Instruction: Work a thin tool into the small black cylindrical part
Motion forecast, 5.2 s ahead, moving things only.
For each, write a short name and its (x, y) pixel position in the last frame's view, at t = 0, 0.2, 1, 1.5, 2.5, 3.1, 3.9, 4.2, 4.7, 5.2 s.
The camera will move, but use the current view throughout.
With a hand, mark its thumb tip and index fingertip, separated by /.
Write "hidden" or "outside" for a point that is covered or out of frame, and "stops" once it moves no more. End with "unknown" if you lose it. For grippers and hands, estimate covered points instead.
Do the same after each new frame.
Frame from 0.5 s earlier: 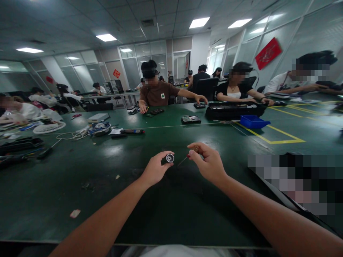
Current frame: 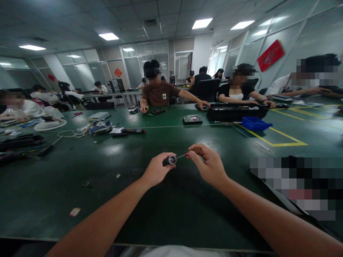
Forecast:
right hand: (190, 153)/(189, 150) (189, 152)/(189, 152) (190, 153)/(186, 148) (188, 154)/(186, 152) (187, 152)/(183, 156) (186, 155)/(183, 151) (193, 144)/(191, 150) (191, 146)/(189, 150) (187, 153)/(187, 153) (190, 151)/(186, 148)

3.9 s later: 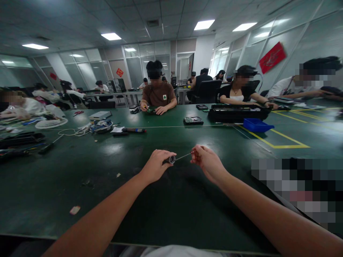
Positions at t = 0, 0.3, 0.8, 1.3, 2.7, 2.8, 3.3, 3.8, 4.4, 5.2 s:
right hand: (195, 144)/(193, 150) (192, 146)/(191, 150) (188, 153)/(188, 153) (192, 151)/(187, 149) (191, 149)/(189, 151) (191, 149)/(189, 151) (191, 148)/(189, 153) (188, 155)/(185, 157) (189, 153)/(185, 152) (195, 146)/(193, 149)

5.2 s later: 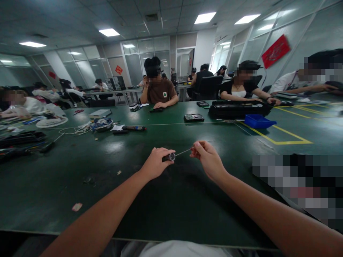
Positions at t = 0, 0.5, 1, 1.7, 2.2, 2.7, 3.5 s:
right hand: (195, 143)/(194, 147) (191, 146)/(190, 148) stops

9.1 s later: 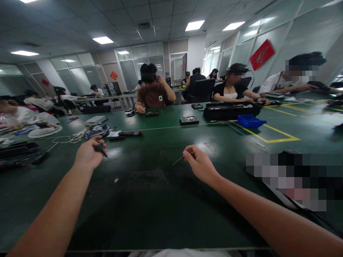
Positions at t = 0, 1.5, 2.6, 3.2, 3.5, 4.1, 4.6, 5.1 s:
black cylindrical part with silver rim: (100, 149) (166, 161) (165, 159) (164, 160) (164, 160) (166, 163) stops
left hand: (101, 144)/(100, 138) (170, 167)/(172, 156) (169, 164)/(170, 153) (168, 165)/(170, 155) (167, 164)/(169, 155) (169, 167)/(172, 158) stops
right hand: (184, 152)/(183, 154) (185, 153)/(184, 150) (186, 148)/(188, 153) (183, 153)/(189, 159) (183, 154)/(182, 155) (185, 150)/(180, 154) stops

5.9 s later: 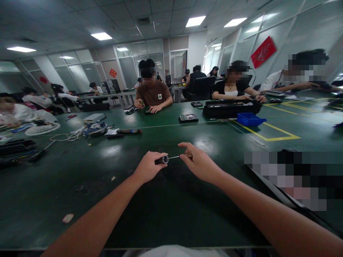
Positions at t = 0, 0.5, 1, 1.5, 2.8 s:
right hand: (181, 155)/(177, 146) (180, 155)/(177, 148) (180, 155)/(177, 147) (182, 154)/(180, 149) (184, 146)/(183, 147)

